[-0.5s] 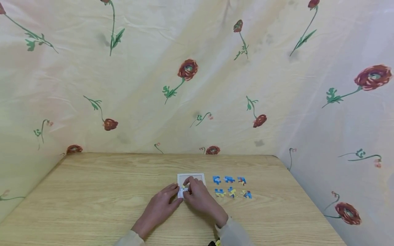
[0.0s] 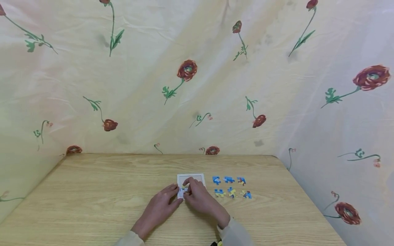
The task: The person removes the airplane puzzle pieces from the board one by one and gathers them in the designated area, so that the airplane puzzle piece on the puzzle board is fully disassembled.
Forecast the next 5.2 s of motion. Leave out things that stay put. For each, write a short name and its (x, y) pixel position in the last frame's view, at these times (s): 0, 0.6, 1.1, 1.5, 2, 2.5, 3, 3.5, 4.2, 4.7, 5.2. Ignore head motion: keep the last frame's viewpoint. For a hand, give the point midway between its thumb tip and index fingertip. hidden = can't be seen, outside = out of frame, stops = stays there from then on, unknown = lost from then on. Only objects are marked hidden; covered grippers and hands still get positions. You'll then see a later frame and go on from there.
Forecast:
white corner puzzle piece with red patch: (182, 193) (182, 194) (185, 193) (194, 194) (204, 197) (213, 200) (218, 206) (222, 208) stops
right hand: (190, 191) (189, 190) (193, 190) (200, 192) (209, 196) (219, 198) (224, 203) (227, 205) stops

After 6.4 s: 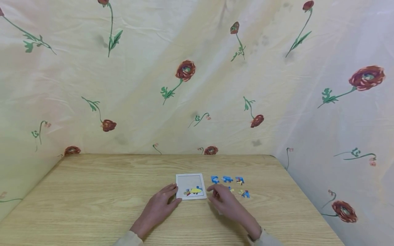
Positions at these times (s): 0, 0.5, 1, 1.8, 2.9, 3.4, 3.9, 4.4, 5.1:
yellow and white edge puzzle piece: (189, 192) (189, 192) (189, 192) (189, 192) (189, 191) (190, 192) (190, 192) (190, 192) (201, 193)
right hand: (214, 194) (202, 192) (196, 192) (195, 194) (194, 193) (194, 193) (196, 193) (198, 192) (209, 192)

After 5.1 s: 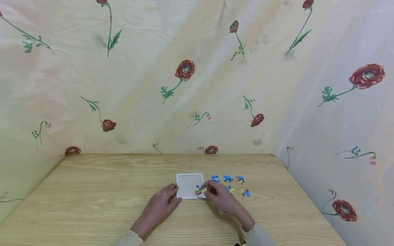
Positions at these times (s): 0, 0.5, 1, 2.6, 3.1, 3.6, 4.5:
yellow and white edge puzzle piece: (201, 193) (213, 195) (221, 197) (236, 205) stops
right hand: (209, 191) (220, 192) (227, 194) (241, 202) (242, 204) stops

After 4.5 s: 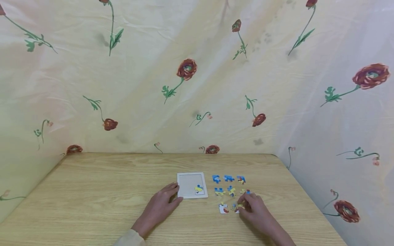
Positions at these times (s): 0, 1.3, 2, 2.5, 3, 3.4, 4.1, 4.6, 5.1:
blue, yellow and white corner puzzle piece: (199, 189) (199, 189) (199, 189) (199, 190) (199, 189) (199, 189) (201, 190) (207, 190) (214, 192)
right hand: (244, 207) (231, 195) (210, 191) (204, 190) (204, 189) (205, 188) (208, 187) (214, 189) (221, 190)

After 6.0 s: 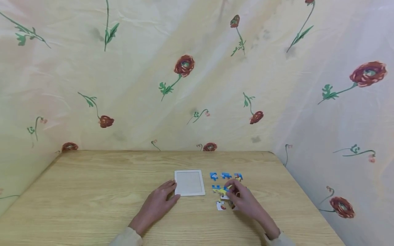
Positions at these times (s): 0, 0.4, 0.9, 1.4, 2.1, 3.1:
blue, yellow and white corner puzzle piece: (225, 193) (230, 195) (239, 197) (247, 201) (248, 204) (248, 204)
right hand: (232, 190) (238, 192) (247, 194) (255, 197) (255, 201) (254, 201)

